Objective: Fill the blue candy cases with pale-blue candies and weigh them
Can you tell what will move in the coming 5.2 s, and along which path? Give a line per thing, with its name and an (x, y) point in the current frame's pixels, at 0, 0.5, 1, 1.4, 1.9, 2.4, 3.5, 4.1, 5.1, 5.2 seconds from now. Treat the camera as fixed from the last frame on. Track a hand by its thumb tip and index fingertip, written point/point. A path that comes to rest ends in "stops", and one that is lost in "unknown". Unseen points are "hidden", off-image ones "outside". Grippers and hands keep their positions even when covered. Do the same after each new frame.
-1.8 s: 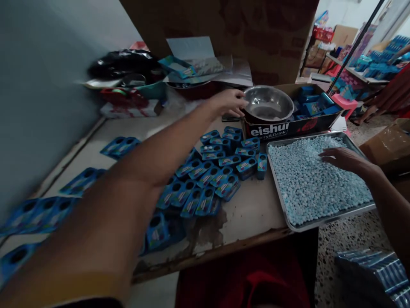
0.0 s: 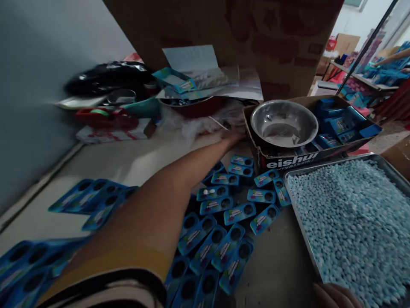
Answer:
small digital scale: hidden hidden (244, 240) (269, 248) (277, 250) (281, 253) (285, 276) stops
blue candy case: (236, 265) (236, 265) (236, 265) (236, 265) (236, 265) (236, 265) (236, 265) (247, 255) (288, 252) (287, 248)

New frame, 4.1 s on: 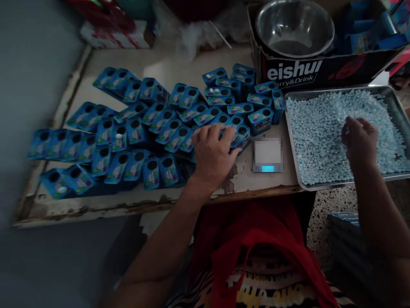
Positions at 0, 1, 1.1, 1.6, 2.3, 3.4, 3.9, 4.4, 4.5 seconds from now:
blue candy case: (240, 136) (270, 137) (271, 137) (268, 143) stops
handful of pale-blue candies: (349, 131) (353, 126) (351, 124) (357, 115) (317, 132) (281, 134) (319, 119) (316, 137) (315, 132)
left hand: (238, 147)/(236, 130) (266, 137)/(272, 137) (268, 140)/(274, 139) (240, 149)/(242, 136) (241, 145)/(234, 122) (256, 155)/(249, 136) (240, 153)/(238, 141) stops
right hand: (347, 120)/(343, 128) (353, 110)/(353, 118) (346, 109)/(349, 115) (351, 104)/(353, 106) (307, 124)/(316, 123) (277, 138)/(271, 141) (307, 121)/(314, 115) (308, 143)/(308, 140) (313, 138)/(311, 139)

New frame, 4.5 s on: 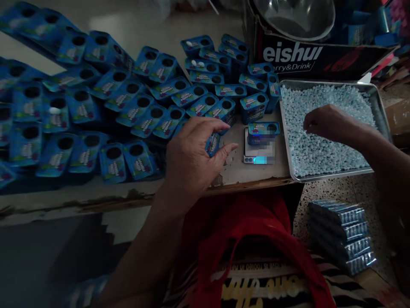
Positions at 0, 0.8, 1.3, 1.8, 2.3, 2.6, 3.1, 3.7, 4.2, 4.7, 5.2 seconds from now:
handful of pale-blue candies: (310, 126) (288, 111) (310, 142) (305, 123) (280, 123) (277, 121) (279, 120) (278, 119) (304, 111) (306, 152) (303, 128)
left hand: (235, 142)/(231, 130) (237, 141)/(235, 125) (241, 144)/(241, 132) (235, 144)/(238, 132) (234, 142)/(237, 131) (232, 142)/(235, 131) (235, 145)/(239, 137) (238, 142)/(243, 134) (237, 142)/(240, 133) (240, 152)/(245, 141) (245, 144)/(249, 131)
right hand: (307, 132)/(305, 132) (282, 121)/(279, 116) (308, 146)/(303, 144) (295, 129)/(296, 130) (272, 131)/(268, 130) (270, 126)/(266, 130) (273, 124)/(266, 127) (272, 126)/(267, 124) (287, 121)/(285, 121) (305, 153)/(301, 149) (300, 131)/(294, 128)

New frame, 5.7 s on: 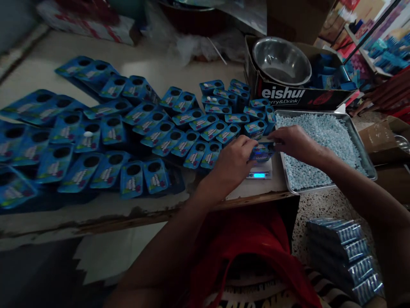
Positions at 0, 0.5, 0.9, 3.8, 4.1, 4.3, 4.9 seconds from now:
blue candy case: (262, 150) (268, 147) (267, 168) hidden hidden hidden hidden
left hand: (252, 160)/(258, 146) (266, 156)/(267, 141) (270, 174)/(272, 163) unknown
right hand: (277, 145)/(266, 140) (272, 151)/(267, 142) (280, 130)/(279, 127) (299, 165)/(301, 154) (300, 167)/(297, 158) (304, 160)/(302, 158) (300, 155)/(305, 158)

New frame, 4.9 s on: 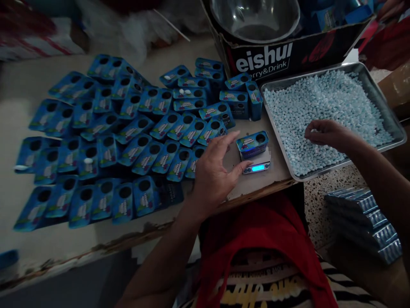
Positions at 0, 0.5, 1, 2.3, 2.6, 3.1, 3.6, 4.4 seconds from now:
handful of pale-blue candies: (314, 133) (266, 134) (265, 129) (282, 133) (261, 132) (308, 125) (316, 139) (270, 129)
left hand: (248, 160)/(240, 133) (236, 163)/(230, 142) (227, 166)/(220, 141) (227, 187)/(228, 176) (223, 185)/(223, 175) (254, 187)/(258, 183) (250, 186)/(255, 187) (223, 152)/(222, 147)
right hand: (301, 136)/(308, 137) (258, 145)/(260, 148) (257, 136)/(256, 139) (280, 140)/(274, 141) (268, 130)/(265, 140) (300, 129)/(296, 125) (309, 144)/(308, 142) (263, 139)/(263, 139)

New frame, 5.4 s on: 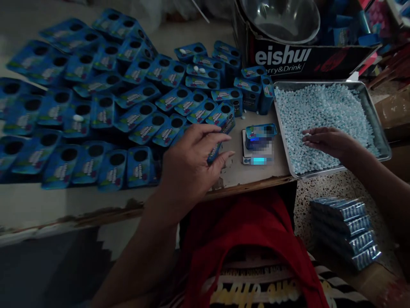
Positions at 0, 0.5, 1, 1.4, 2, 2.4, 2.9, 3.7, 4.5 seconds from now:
blue candy case: (261, 136) (261, 136) (261, 136) (261, 136) (277, 134) (296, 126) (301, 126) (258, 139) (258, 139)
handful of pale-blue candies: (307, 137) (278, 118) (264, 126) (292, 119) (316, 132) (336, 114) (332, 118) (304, 135) (310, 137)
left hand: (228, 149)/(229, 139) (238, 149)/(238, 137) (242, 149)/(244, 133) (239, 145)/(240, 129) (268, 136)/(276, 127) (298, 133)/(296, 119) (303, 133)/(302, 119) (244, 150)/(237, 125) (213, 153)/(206, 145)
right hand: (303, 140)/(304, 133) (268, 120)/(272, 122) (266, 124)/(261, 134) (288, 123)/(284, 126) (311, 122)/(312, 130) (350, 91)/(334, 101) (345, 88)/(337, 98) (298, 126)/(303, 124) (301, 126)/(301, 124)

